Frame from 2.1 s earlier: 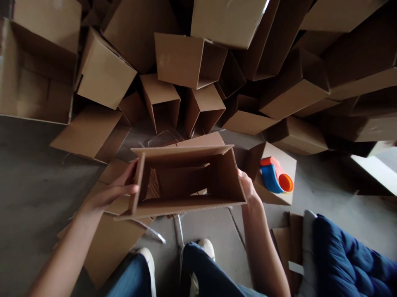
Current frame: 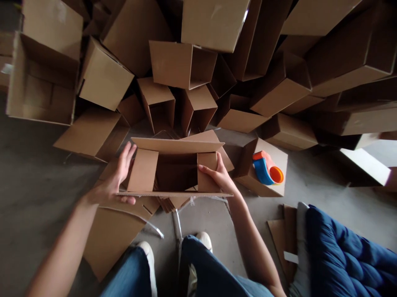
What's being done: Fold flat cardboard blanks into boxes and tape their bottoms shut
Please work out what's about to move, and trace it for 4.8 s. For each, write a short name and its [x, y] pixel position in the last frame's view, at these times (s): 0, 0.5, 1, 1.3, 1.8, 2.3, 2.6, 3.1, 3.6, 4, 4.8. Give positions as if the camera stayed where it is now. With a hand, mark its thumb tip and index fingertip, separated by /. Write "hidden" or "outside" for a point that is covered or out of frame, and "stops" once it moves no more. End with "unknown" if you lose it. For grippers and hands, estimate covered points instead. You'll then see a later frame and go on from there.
left hand: [139, 199]/[130, 141] [142, 191]/[133, 138] unknown
right hand: [199, 164]/[208, 153] [198, 164]/[207, 152] [198, 164]/[207, 152] [198, 164]/[207, 151] [227, 160]/[219, 158] [196, 183]/[205, 193] [195, 171]/[207, 157] [195, 168]/[227, 136] [172, 191]/[170, 143] [173, 186]/[168, 145] [172, 189]/[171, 160]

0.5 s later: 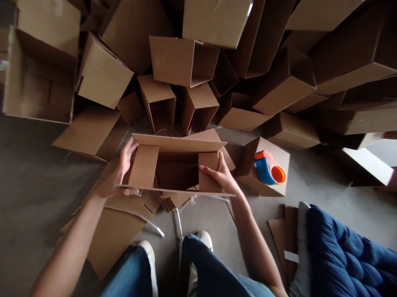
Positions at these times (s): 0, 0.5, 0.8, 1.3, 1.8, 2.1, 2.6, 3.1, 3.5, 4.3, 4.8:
right hand: [200, 165]/[209, 152] [199, 164]/[208, 152] [200, 164]/[208, 150] [229, 161]/[221, 158] [197, 184]/[207, 194] [197, 172]/[208, 157] [196, 168]/[229, 136] [173, 192]/[171, 142] [174, 186]/[168, 145] [173, 189]/[171, 160] [169, 182]/[173, 159]

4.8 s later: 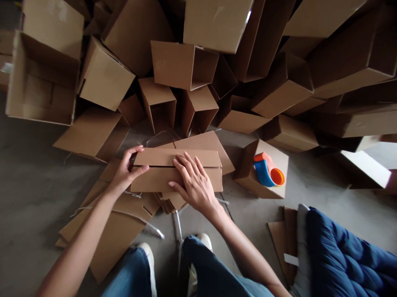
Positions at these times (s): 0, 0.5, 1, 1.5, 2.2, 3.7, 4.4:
left hand: [150, 165]/[143, 151] [151, 164]/[143, 151] [153, 167]/[143, 153] [154, 165]/[144, 151] [153, 165]/[144, 152] [153, 163]/[139, 141] [159, 165]/[145, 149]
right hand: [169, 183]/[173, 160] [174, 162]/[172, 157] [168, 157]/[168, 141] [169, 158]/[171, 137] [167, 160]/[166, 143] [210, 163]/[211, 151] [204, 164]/[205, 154]

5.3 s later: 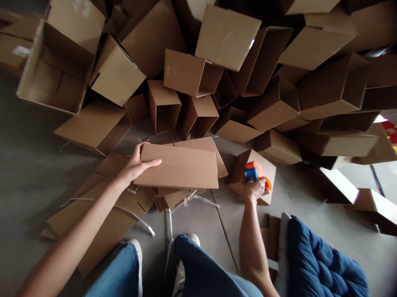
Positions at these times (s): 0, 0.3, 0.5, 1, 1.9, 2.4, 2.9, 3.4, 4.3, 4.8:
blue and orange tape dispenser: [256, 176] [255, 152] [230, 137] [180, 149] [179, 156] [180, 156] [179, 157] [178, 157] [197, 159] [198, 158]
left hand: [162, 160]/[149, 145] [161, 160]/[150, 145] [161, 160]/[150, 145] [162, 161]/[150, 145] [156, 146]/[149, 168] [160, 150]/[148, 165] [154, 148]/[145, 164] [150, 149]/[139, 163] [93, 149]/[86, 144] [90, 154]/[78, 149]
right hand: [251, 178]/[256, 177] [263, 157]/[262, 165] [245, 139]/[244, 149] [197, 144]/[197, 158] [197, 151]/[189, 160] [197, 151]/[188, 161] [179, 182]/[183, 152] [182, 180]/[182, 153] [204, 187]/[198, 152] [205, 159]/[201, 157]

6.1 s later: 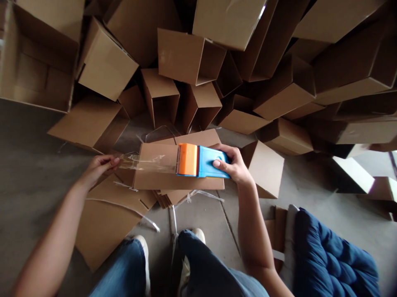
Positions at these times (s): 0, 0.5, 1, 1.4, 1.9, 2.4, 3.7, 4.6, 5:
blue and orange tape dispenser: [203, 162] [202, 162] [202, 161] [203, 163] [203, 164] [203, 165] [202, 159] [228, 162] [271, 160]
left hand: [122, 161]/[115, 167] [131, 162]/[124, 170] [146, 170]/[143, 170] [145, 164]/[146, 168] [145, 161]/[142, 168] [132, 143]/[130, 158] [147, 131]/[152, 140] [149, 132]/[151, 141] [150, 134]/[150, 141]
right hand: [210, 163]/[204, 157] [210, 164]/[203, 156] [210, 163]/[203, 156] [210, 163]/[204, 157] [210, 164]/[205, 158] [210, 166]/[204, 159] [205, 156]/[223, 161] [229, 164]/[252, 163] [274, 153]/[278, 157]

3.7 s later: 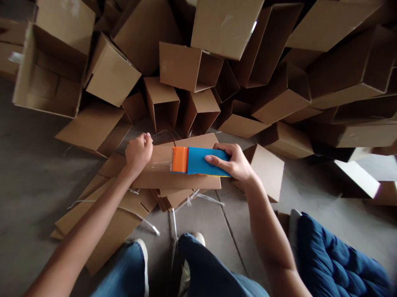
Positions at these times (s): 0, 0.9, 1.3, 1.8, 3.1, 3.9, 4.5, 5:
blue and orange tape dispenser: [198, 161] [224, 164] [266, 162] hidden [240, 167] [225, 165] [266, 176] [265, 176]
left hand: [148, 134]/[153, 143] [150, 136]/[152, 144] [151, 137]/[151, 144] [148, 139]/[147, 145] [154, 139]/[154, 146] [152, 141]/[151, 150] [157, 140]/[155, 149] [156, 139]/[155, 146]
right hand: [202, 158]/[219, 163] [225, 165]/[247, 164] [269, 156]/[274, 159] unknown

